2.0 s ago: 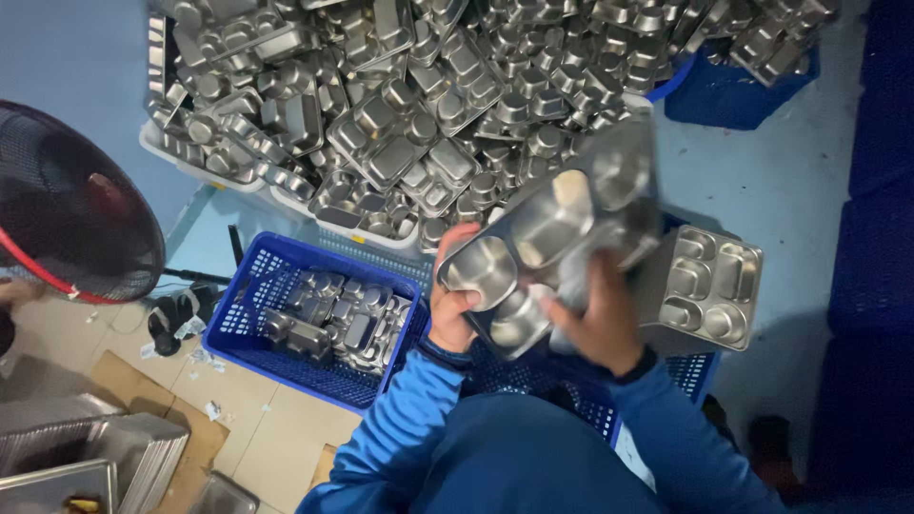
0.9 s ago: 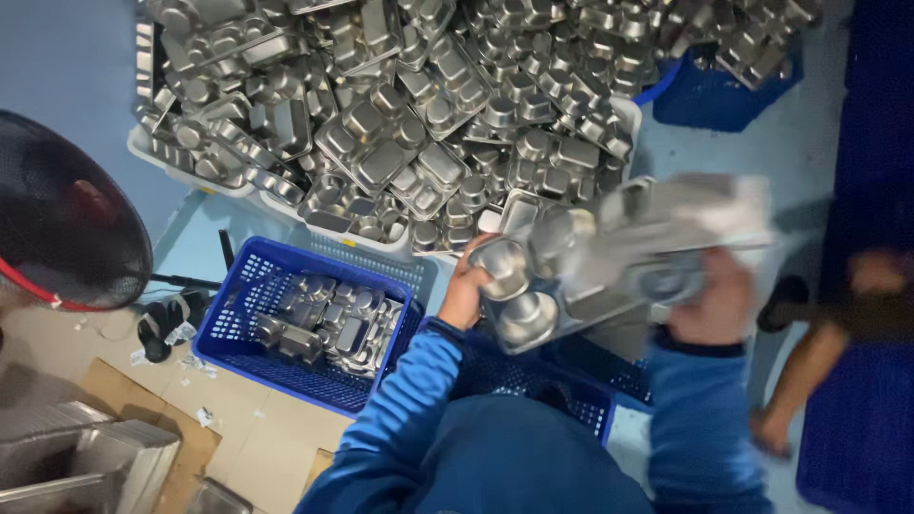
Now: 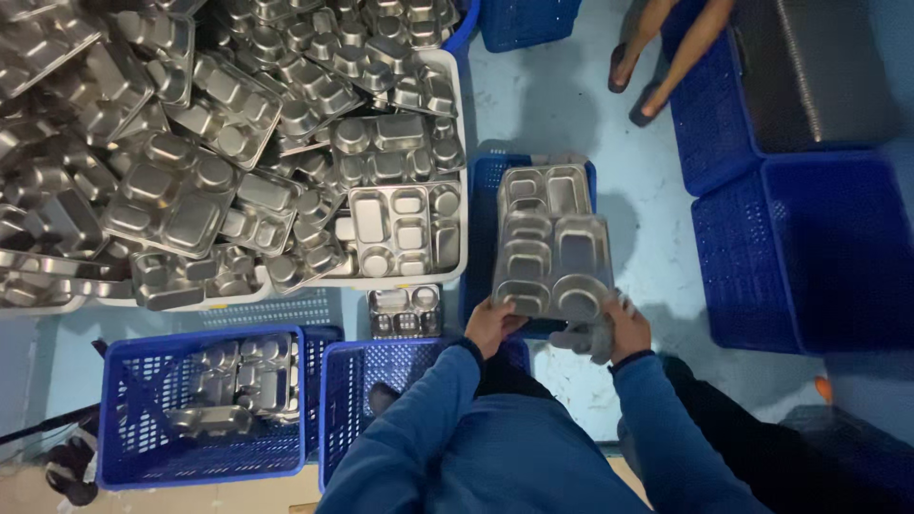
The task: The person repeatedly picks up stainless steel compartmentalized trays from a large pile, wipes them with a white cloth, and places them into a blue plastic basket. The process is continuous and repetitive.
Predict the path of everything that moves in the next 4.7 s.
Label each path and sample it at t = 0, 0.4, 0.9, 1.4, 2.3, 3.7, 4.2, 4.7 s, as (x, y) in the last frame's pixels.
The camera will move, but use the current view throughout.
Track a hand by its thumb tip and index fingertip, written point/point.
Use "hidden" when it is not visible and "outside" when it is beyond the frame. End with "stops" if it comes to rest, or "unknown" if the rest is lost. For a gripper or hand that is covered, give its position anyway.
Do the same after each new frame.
white wiping cloth: (588, 340) (600, 314) (451, 315) (336, 367) (314, 328) (93, 443) (110, 447) (239, 350)
steel compartment tray: (554, 268) (551, 228) (551, 228) (551, 228) hidden hidden hidden hidden
steel compartment tray: (266, 376) (266, 376) (266, 376) (266, 376) (274, 322) (187, 372) (191, 378) (160, 392)
left hand: (514, 303)/(519, 293) (520, 292)/(492, 279) (424, 317)/(412, 297) (315, 380)/(313, 362) (297, 355)/(294, 353) (206, 415)/(209, 386) (197, 434)/(201, 383) (154, 495)/(166, 432)
right hand: (611, 296)/(607, 297) (601, 272)/(607, 279) (453, 296)/(440, 290) (334, 327)/(333, 317) (327, 320)/(322, 320) (153, 477)/(101, 458) (166, 470)/(110, 456) (247, 362)/(236, 333)

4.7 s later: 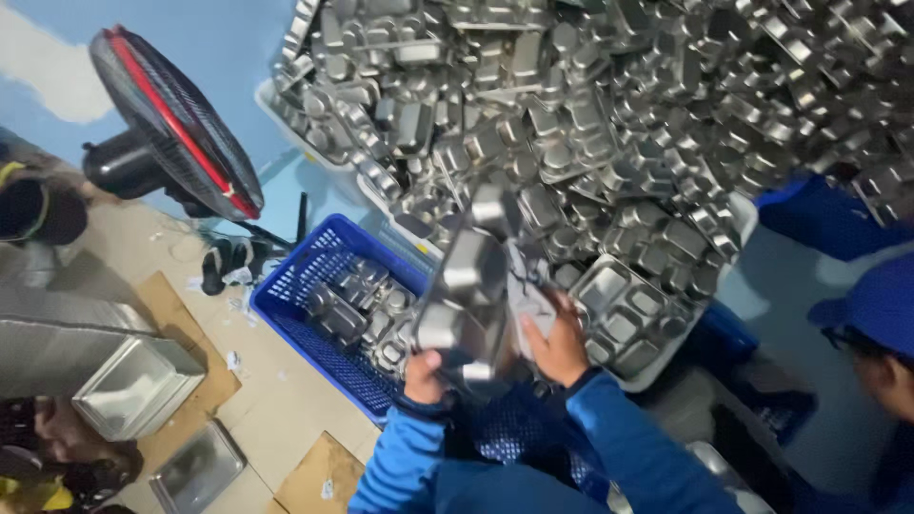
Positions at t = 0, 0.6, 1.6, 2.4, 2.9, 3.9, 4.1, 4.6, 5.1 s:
white wiping cloth: (530, 303) (651, 253) (614, 301) (645, 316) (569, 333) (642, 254) (636, 312) (605, 316) (650, 296)
steel compartment tray: (471, 290) (557, 322) (517, 347) (534, 287) (530, 300) (570, 349) (573, 337) (536, 337) (553, 349)
left hand: (431, 354)/(449, 317) (471, 399)/(518, 329) (440, 359)/(474, 331) (418, 310)/(449, 277) (454, 343)/(484, 302) (473, 420)/(527, 344) (508, 445)/(552, 349) (521, 449)/(556, 355) (474, 442)/(533, 425)
right hand: (530, 315)/(536, 289) (663, 267)/(646, 242) (615, 351)/(624, 315) (603, 335)/(609, 310) (546, 377)/(530, 353) (682, 288)/(652, 271) (673, 318)/(643, 292) (594, 354)/(582, 311) (628, 319)/(621, 293)

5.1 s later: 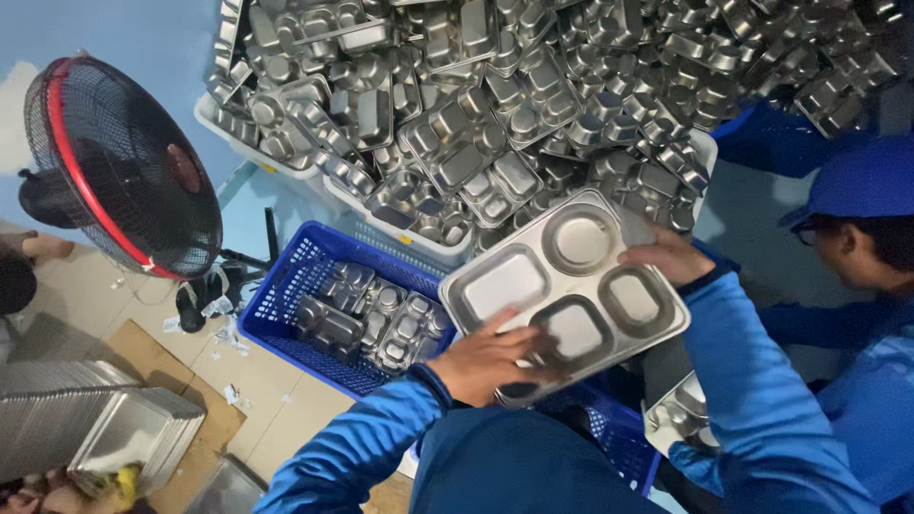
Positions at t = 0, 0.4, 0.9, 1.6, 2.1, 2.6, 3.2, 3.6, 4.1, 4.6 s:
white wiping cloth: (638, 231) (488, 261) (583, 215) (553, 323) (541, 325) (488, 230) (491, 314) (546, 219) (500, 308) (521, 264)
steel compartment tray: (564, 296) (496, 287) (509, 277) (517, 243) (492, 252) (527, 273) (536, 281) (503, 283) (499, 300) (483, 291)
left hand: (508, 399)/(562, 369) (487, 280)/(509, 268) (437, 320)/(470, 278) (475, 336)/(507, 261) (433, 289)/(442, 258) (474, 286)/(480, 248) (474, 286)/(491, 254) (460, 287)/(474, 243) (428, 311)/(460, 253) (405, 303)/(438, 246)
right hand: (623, 256)/(609, 235) (494, 326)/(497, 254) (577, 230)/(576, 202) (549, 285)/(535, 277) (544, 290)/(536, 279) (481, 346)/(482, 280) (488, 302)/(481, 283) (533, 278)/(528, 244) (513, 302)/(503, 277) (535, 302)/(548, 237)

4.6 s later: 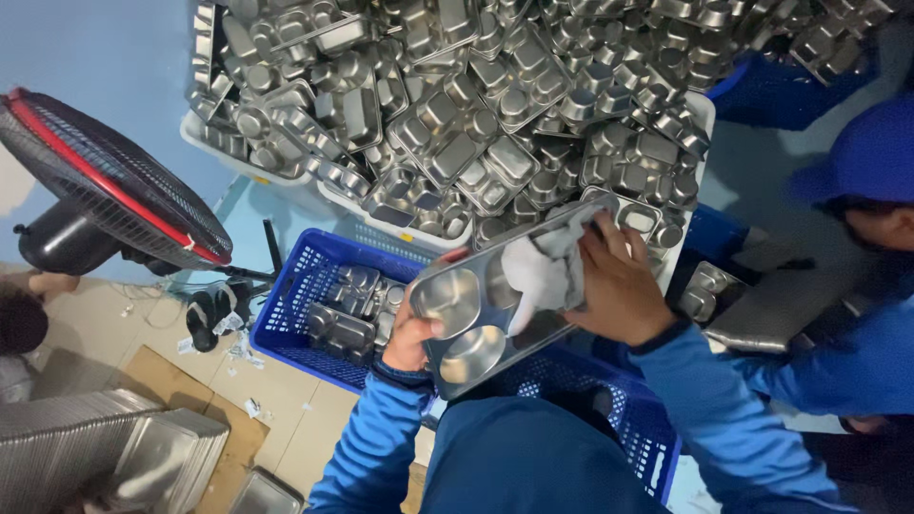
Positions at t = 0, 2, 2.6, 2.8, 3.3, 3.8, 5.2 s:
white wiping cloth: (547, 267) (604, 338) (757, 408) (776, 399) (672, 331) (560, 297) (490, 299)
steel compartment tray: (507, 297) (596, 237) (730, 341) (734, 308) stops
left hand: (432, 323)/(458, 257) (548, 257)/(553, 251) (691, 333)/(687, 328) (686, 335)/(660, 322) (655, 328)/(652, 331) (536, 301)/(542, 291) (458, 321)/(451, 316)
right hand: (564, 306)/(573, 237) (622, 335)/(632, 308) (785, 373)/(775, 376) (792, 367)/(780, 374) (680, 357)/(684, 335) (604, 301)/(607, 286) (500, 311)/(497, 308)

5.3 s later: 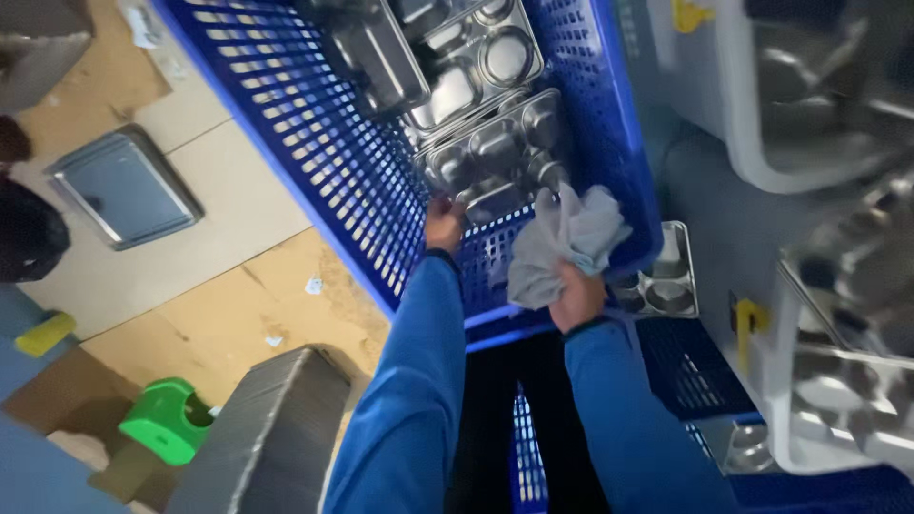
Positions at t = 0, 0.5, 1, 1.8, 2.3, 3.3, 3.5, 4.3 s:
white wiping cloth: (563, 243) (573, 227) (814, 442) hidden hidden hidden hidden hidden
steel compartment tray: (496, 154) (497, 119) hidden hidden hidden hidden hidden hidden
left hand: (463, 194)/(452, 182) (468, 147)/(456, 137) outside unknown
right hand: (560, 266)/(564, 241) (582, 290)/(581, 242) outside/(758, 387) unknown

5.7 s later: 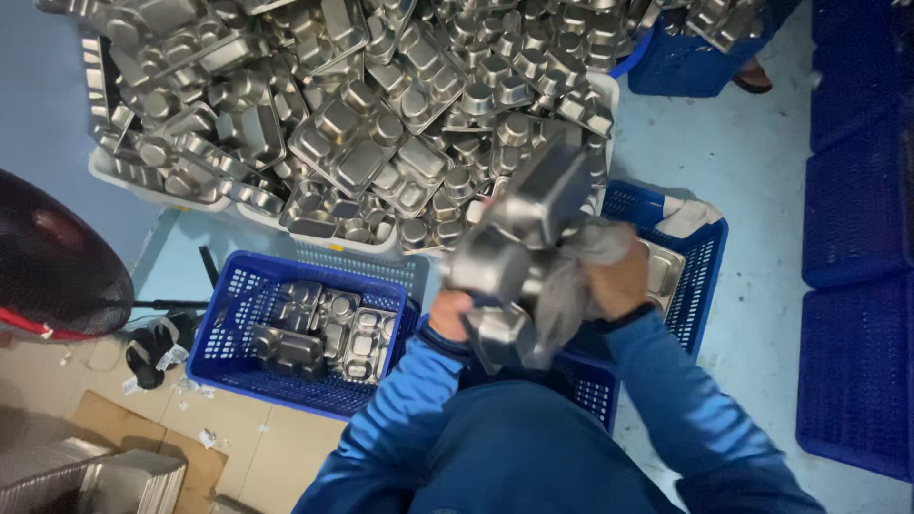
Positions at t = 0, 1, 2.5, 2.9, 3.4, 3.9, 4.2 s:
white wiping cloth: (574, 278) (578, 242) (625, 305) (655, 289) (547, 332) (527, 274) (528, 307)
steel compartment tray: (521, 250) (534, 272) (547, 230) (571, 217) (556, 244) (560, 267) (588, 255)
left hand: (461, 300)/(489, 240) (503, 339)/(527, 268) (525, 371)/(568, 314) (454, 294)/(461, 248) (464, 261)/(479, 229) (512, 285)/(515, 235) (484, 261)/(507, 220)
right hand: (574, 249)/(588, 233) (551, 282)/(563, 222) (598, 290)/(594, 259) (625, 271)/(625, 254) (554, 289)/(571, 240) (517, 338)/(503, 283) (563, 296)/(558, 259)

